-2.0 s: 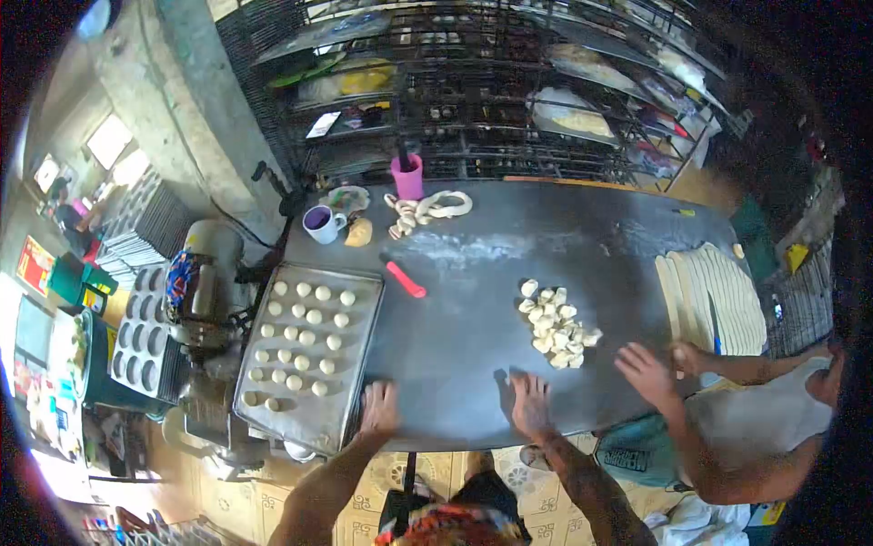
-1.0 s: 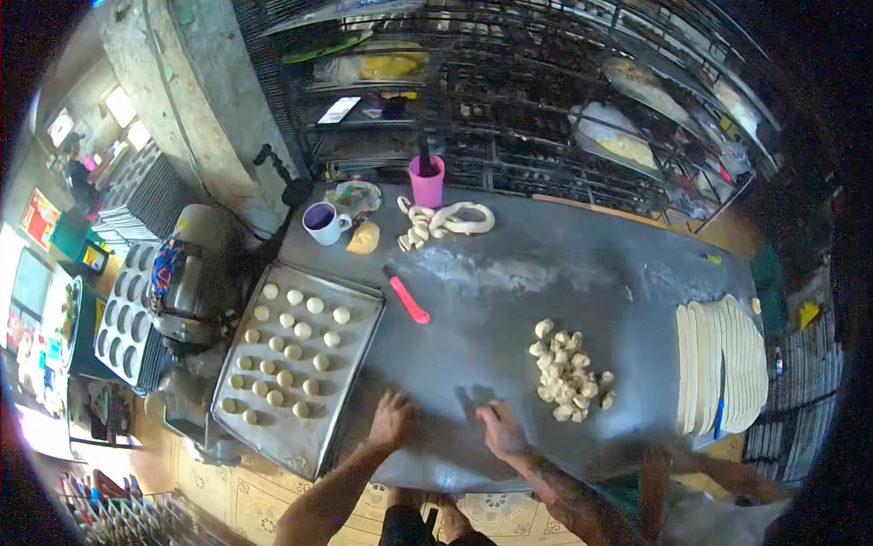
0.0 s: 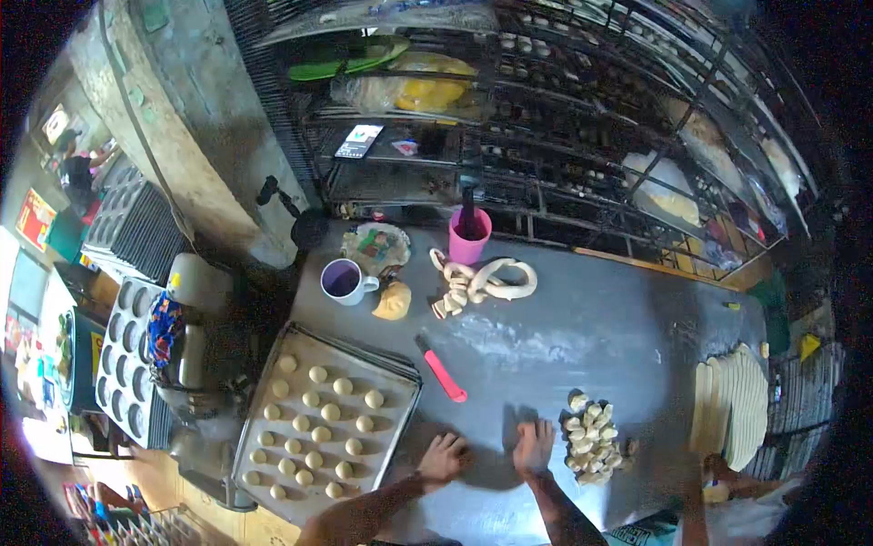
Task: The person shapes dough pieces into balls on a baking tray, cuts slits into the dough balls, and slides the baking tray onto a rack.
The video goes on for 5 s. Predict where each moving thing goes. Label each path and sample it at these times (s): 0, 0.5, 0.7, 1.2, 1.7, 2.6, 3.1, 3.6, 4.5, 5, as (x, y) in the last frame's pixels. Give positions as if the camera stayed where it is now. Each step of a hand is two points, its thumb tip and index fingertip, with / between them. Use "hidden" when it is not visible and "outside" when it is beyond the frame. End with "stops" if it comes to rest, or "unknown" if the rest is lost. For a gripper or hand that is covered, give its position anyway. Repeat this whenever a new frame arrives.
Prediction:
red-handled knife: (442, 373) (442, 373) (442, 373) (442, 373) (442, 373) (449, 402) (378, 545) outside hidden hidden
small dough ball: hidden hidden hidden (363, 519) (296, 499) stops
small dough ball: hidden hidden hidden (425, 502) (327, 510) stops
left hand: (461, 459)/(466, 449) (481, 455)/(489, 440) (474, 460)/(476, 442) (353, 538)/(352, 524) (286, 518)/(278, 501) (312, 522)/(326, 518) outside (312, 532)/(313, 522) (320, 499)/(322, 487) (331, 482)/(332, 472)
right hand: (527, 436)/(522, 428) (507, 431)/(503, 421) (523, 443)/(528, 427) (408, 522)/(413, 512) (317, 523)/(321, 513) (440, 412)/(450, 395) (364, 526)/(366, 507) (337, 539)/(332, 520) (343, 520)/(334, 496) (366, 509)/(354, 486)

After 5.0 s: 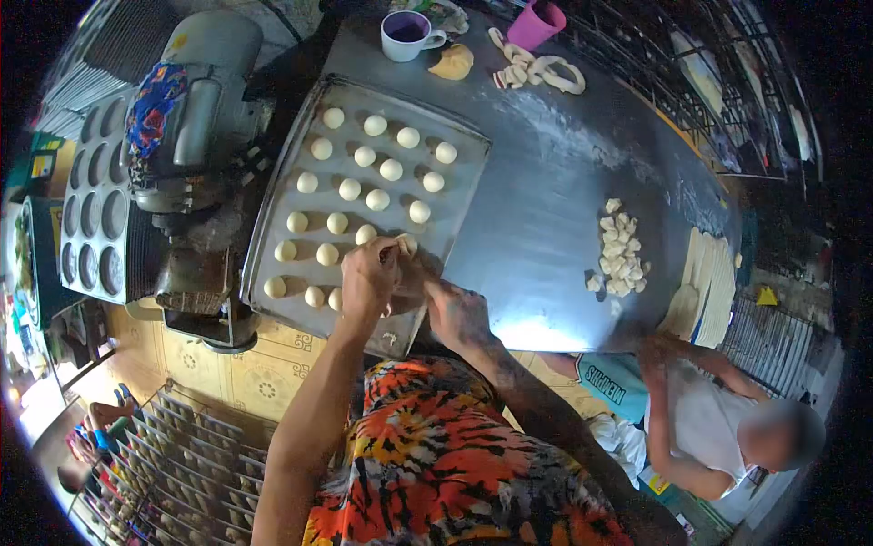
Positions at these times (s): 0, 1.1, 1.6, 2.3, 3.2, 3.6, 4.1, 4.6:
red-handled knife: hidden (480, 207) (444, 200) (409, 261) (369, 335) (359, 373) (329, 368) (337, 321)
left hand: (394, 257)/(394, 242) (440, 158)/(437, 151) (396, 137)/(399, 127) (360, 198)/(364, 187) (335, 272)/(338, 261) (322, 307)/(322, 298) (297, 311)/(297, 298) (307, 272)/(307, 261)
right hand: (431, 293)/(417, 261) (460, 159)/(454, 128) (419, 140)/(415, 119) (389, 205)/(384, 182) (357, 279)/(352, 253) (344, 312)/(341, 291) (313, 307)/(305, 280) (323, 255)/(315, 226)

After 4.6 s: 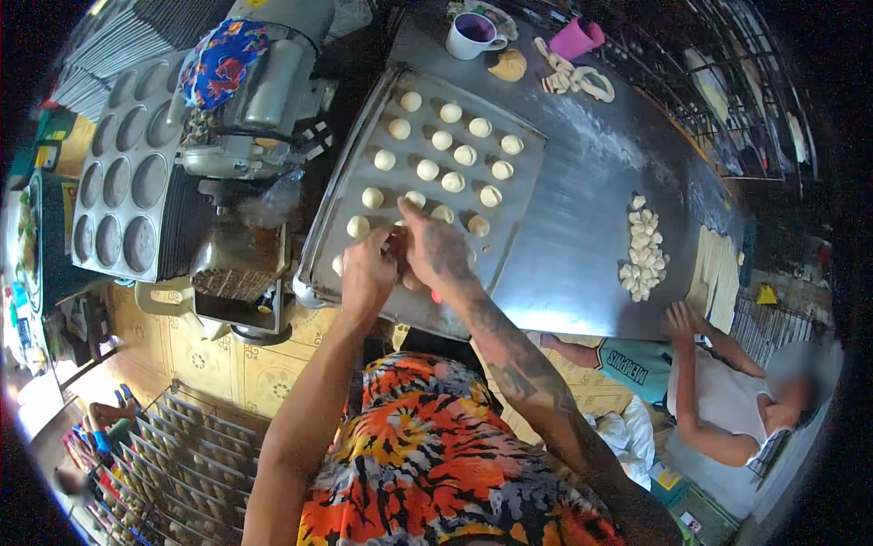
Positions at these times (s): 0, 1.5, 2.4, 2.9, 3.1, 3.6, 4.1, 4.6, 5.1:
red-handled knife: (434, 291) (486, 253) (452, 225) (440, 256) (422, 247) (415, 300) (409, 346) (489, 271) (543, 215)
left hand: (393, 245)/(392, 234) (432, 143)/(430, 137) (398, 101)/(398, 96) (379, 135)/(378, 124) (368, 165)/(367, 153) (353, 206)/(356, 193) (342, 235)/(343, 224) (327, 266)/(322, 257) (335, 338)/(334, 334)
right hand: (409, 228)/(403, 199) (468, 173)/(460, 147) (429, 148)/(421, 132) (412, 173)/(403, 152) (394, 163)/(389, 142) (382, 229)/(375, 204) (368, 274)/(361, 249) (399, 305)/(387, 275) (572, 146)/(579, 141)

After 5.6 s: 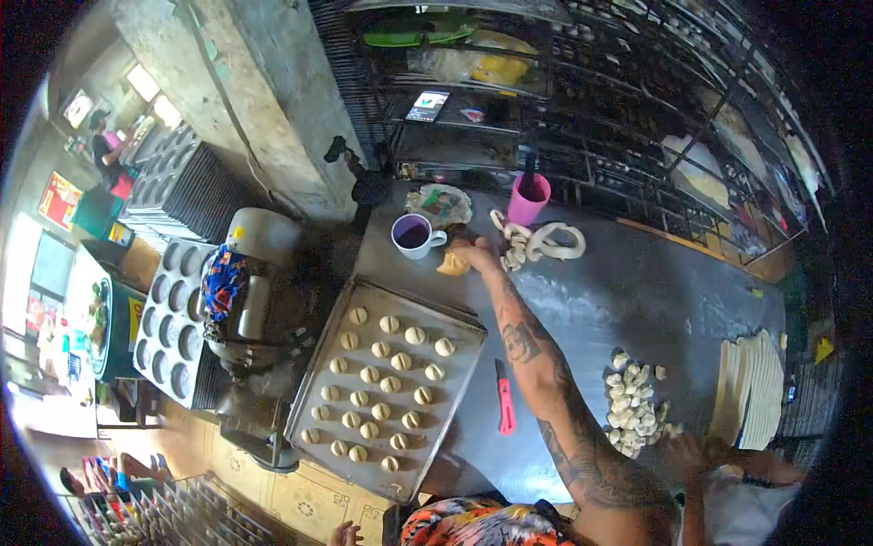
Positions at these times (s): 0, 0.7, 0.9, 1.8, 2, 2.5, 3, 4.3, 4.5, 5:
metal baking tray with dough balls: (382, 388) (382, 388) (382, 388) (382, 388) (382, 388) (382, 388) (382, 388) (373, 407) (382, 416) (372, 411)
golden bread roll: (454, 259) outside hidden hidden hidden hidden (467, 264) (452, 299) stops
small dough ball: (357, 453) (357, 453) (357, 453) (357, 453) (357, 453) (357, 453) (357, 453) (332, 462) (350, 474) hidden
small dough ball: (390, 464) (390, 464) (390, 464) (390, 464) (390, 464) (390, 464) (390, 464) (362, 479) (382, 486) hidden
left hand: (349, 524)/(349, 517) (305, 507)/(308, 502) (292, 497)/(296, 492) (339, 483)/(342, 481) (349, 476)/(346, 477) (351, 474)/(347, 477) (350, 478)/(344, 472) (319, 474)/(327, 466) (337, 488)/(346, 488) (344, 484)/(349, 484)
right hand: (447, 249)/(462, 241) outside unknown

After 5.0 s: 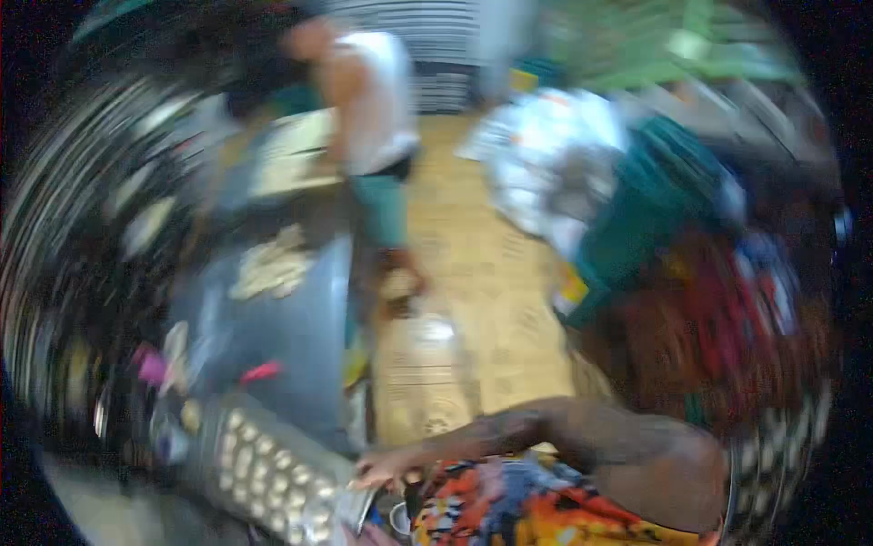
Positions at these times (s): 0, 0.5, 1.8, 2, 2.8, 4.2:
metal baking tray with dough balls: (280, 478) (306, 401) (598, 532) outside outside hidden
small dough ball: hidden hidden (560, 536) outside outside hidden
left hand: (354, 495)/(362, 492) (405, 433)/(411, 431) (517, 494)/(517, 496) (545, 486)/(544, 485) outside outside
right hand: (354, 486)/(364, 484) (438, 455)/(443, 455) outside/(537, 537) outside outside outside

